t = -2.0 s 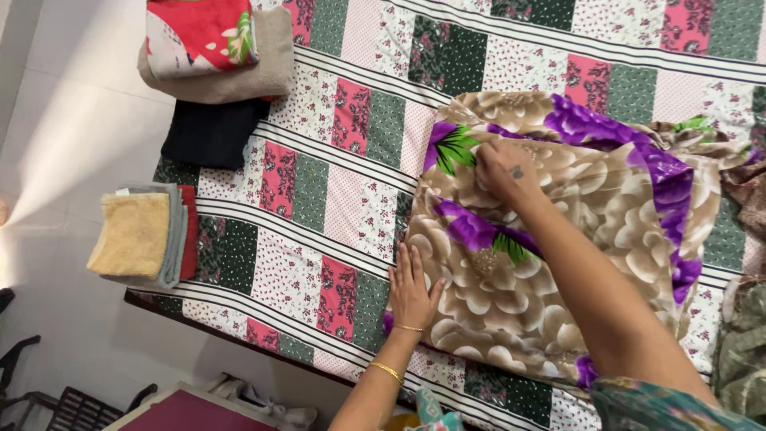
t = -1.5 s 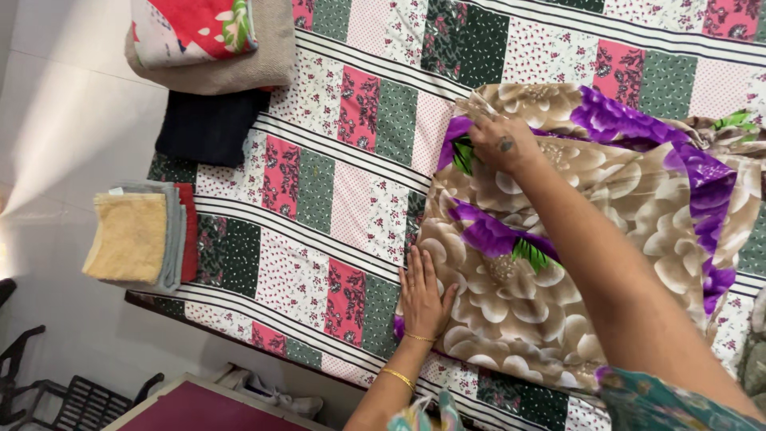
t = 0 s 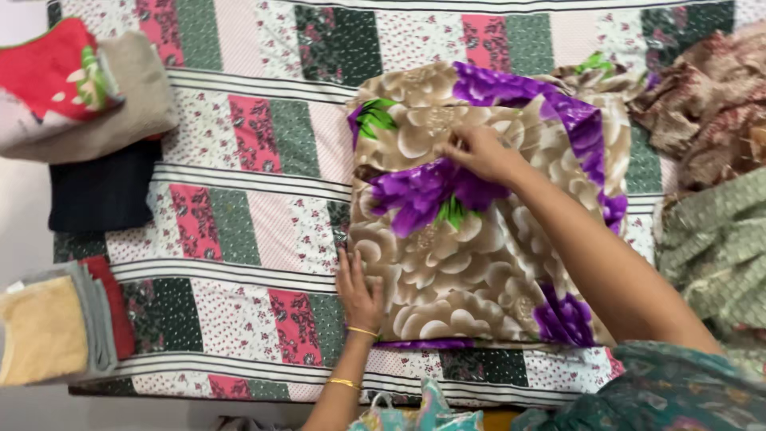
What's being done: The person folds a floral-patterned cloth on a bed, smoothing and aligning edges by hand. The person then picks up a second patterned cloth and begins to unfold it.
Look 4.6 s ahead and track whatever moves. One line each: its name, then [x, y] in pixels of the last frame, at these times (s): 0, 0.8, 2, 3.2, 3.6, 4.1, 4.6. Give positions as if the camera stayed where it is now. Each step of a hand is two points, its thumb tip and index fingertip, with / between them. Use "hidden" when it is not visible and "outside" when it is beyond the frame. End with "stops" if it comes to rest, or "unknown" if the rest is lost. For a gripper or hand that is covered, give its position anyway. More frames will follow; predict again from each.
beige cloth with purple flowers: [488, 206] [484, 217] outside [425, 132] [436, 180] [448, 194] [460, 198]
left hand: [380, 274]/[356, 247] [473, 275]/[470, 246] outside [375, 334]/[387, 318] [426, 365]/[414, 353] [399, 268]/[403, 273] [457, 367]/[437, 333]
right hand: [439, 154]/[452, 151] [569, 307]/[603, 292] [695, 348]/[662, 346] [553, 212]/[550, 190] [589, 269]/[613, 253] [547, 292]/[551, 281] [615, 328]/[620, 322]

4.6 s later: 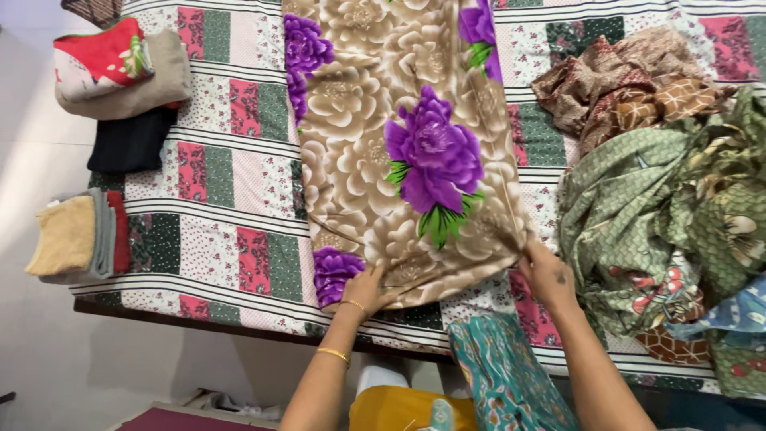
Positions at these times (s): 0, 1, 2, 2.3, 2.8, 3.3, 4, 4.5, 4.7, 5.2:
beige cloth with purple flowers: [407, 144] [402, 152] [414, 159] [404, 162] [380, 91] [387, 92] [391, 107] [396, 127] [401, 124] [396, 142]
left hand: [395, 299]/[382, 270] [391, 245]/[386, 220] [337, 283]/[335, 278] [326, 305]/[337, 301] [278, 145]/[276, 151] [309, 197]/[301, 213] [308, 227]/[299, 232] [368, 213]/[361, 182] [350, 205]/[337, 173] [345, 220]/[340, 186]
right hand: [522, 257]/[526, 252] [431, 203]/[434, 181] [500, 248]/[508, 253] [503, 258]/[503, 264] [501, 116]/[500, 125] [504, 121]/[500, 127] [494, 163]/[503, 161] [415, 203]/[417, 171] [492, 139]/[513, 116] [450, 183]/[460, 149]

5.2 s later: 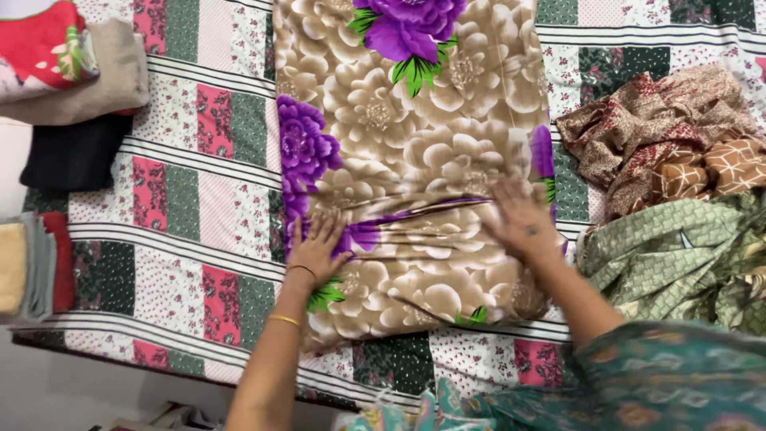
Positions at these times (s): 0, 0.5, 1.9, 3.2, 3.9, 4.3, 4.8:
beige cloth with purple flowers: [416, 168] [424, 169] [417, 133] [429, 141] [441, 275] [437, 233] [448, 228]
left hand: [352, 256]/[347, 217] [303, 296]/[317, 258] [307, 215]/[296, 215] [372, 289]/[376, 229] [336, 356]/[369, 330] [355, 199]/[349, 161] [371, 236]/[351, 198]
right hand: [477, 222]/[493, 180] [519, 275]/[502, 239] [534, 162]/[568, 140] [486, 266]/[474, 211] [538, 345]/[536, 345] [495, 178]/[497, 144] [491, 210]/[510, 174]

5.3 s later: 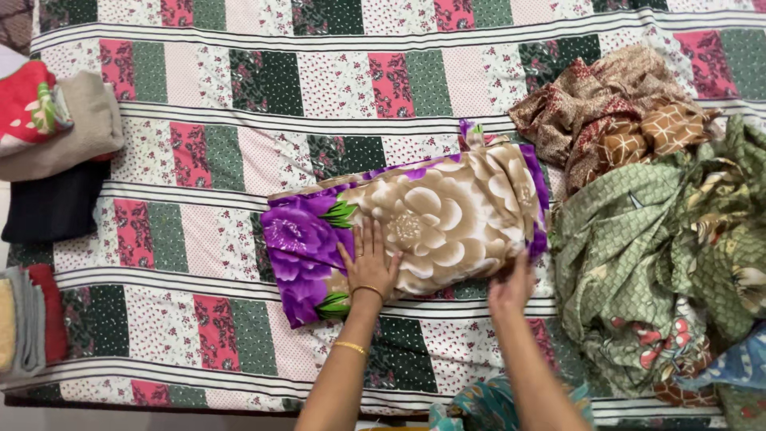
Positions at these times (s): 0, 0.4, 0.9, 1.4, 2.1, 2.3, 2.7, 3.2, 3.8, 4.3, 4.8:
beige cloth with purple flowers: [407, 230] [385, 235] [285, 275] [240, 259] [237, 237] [232, 220] outside outside [117, 156] stops
left hand: [400, 253]/[376, 219] [392, 264]/[387, 237] [379, 347]/[379, 323] [322, 255]/[292, 228] [296, 241]/[268, 216] [217, 211]/[193, 195] [200, 185]/[148, 157] [200, 164]/[153, 129] [193, 172]/[142, 133] [227, 222]/[206, 184] [340, 360]/[349, 324]
right hand: [525, 248]/[528, 241] [440, 265]/[447, 246] [305, 301]/[297, 278] [307, 241]/[303, 206] [359, 248]/[362, 245] [333, 218]/[338, 205] outside [103, 2]/outside [214, 134]/[209, 109] [327, 330]/[352, 301] outside

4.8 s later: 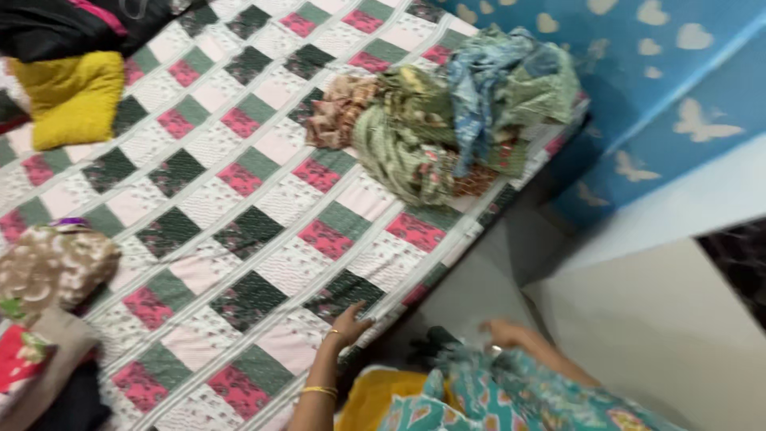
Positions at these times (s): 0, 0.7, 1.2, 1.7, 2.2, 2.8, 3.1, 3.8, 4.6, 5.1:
blue and green patterned cloth: [503, 86] [503, 86] [503, 86] [530, 39] [516, 81] [514, 78] [503, 78] [524, 76] [480, 101] [516, 74]
left hand: [374, 320]/[363, 301] [359, 222]/[357, 213] [400, 203]/[397, 197] [454, 195]/[420, 177] [377, 188]/[382, 177] [387, 189]/[394, 185] [334, 220]/[344, 211] [456, 162]/[442, 153] [297, 173]/[287, 170] [471, 154]/[470, 139]
right hand: [485, 348]/[479, 329] [435, 234]/[435, 233] [457, 178]/[459, 165] [444, 157]/[431, 148] [455, 174]/[457, 170] [451, 168]/[446, 152] [523, 105]/[517, 102] [467, 136]/[462, 127] [540, 105]/[538, 102] [480, 141]/[479, 136]

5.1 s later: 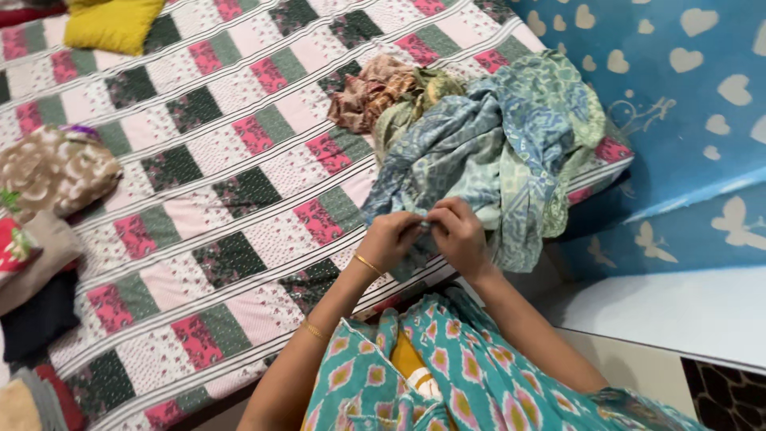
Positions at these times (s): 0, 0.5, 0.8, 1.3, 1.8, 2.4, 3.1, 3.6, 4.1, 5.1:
blue and green patterned cloth: [497, 156] [474, 173] [430, 186] [484, 173] [479, 166] [485, 167] [475, 174] [436, 188] [413, 175] [367, 231]
left hand: [421, 230]/[424, 213] [350, 227]/[352, 223] [187, 224]/[187, 223] [353, 230]/[364, 233] [390, 241]/[401, 254] [383, 238]/[393, 251] [349, 217]/[350, 216] [230, 260]/[227, 275] [215, 290]/[213, 295] [267, 311]/[252, 303]
right hand: [432, 221]/[430, 217] [557, 212]/[555, 211] [569, 131]/[574, 120] [365, 261]/[359, 258] [368, 284]/[363, 280] [367, 287]/[361, 283] [373, 267]/[378, 229] [446, 197]/[446, 186] [366, 150]/[360, 141] [306, 291]/[290, 271]

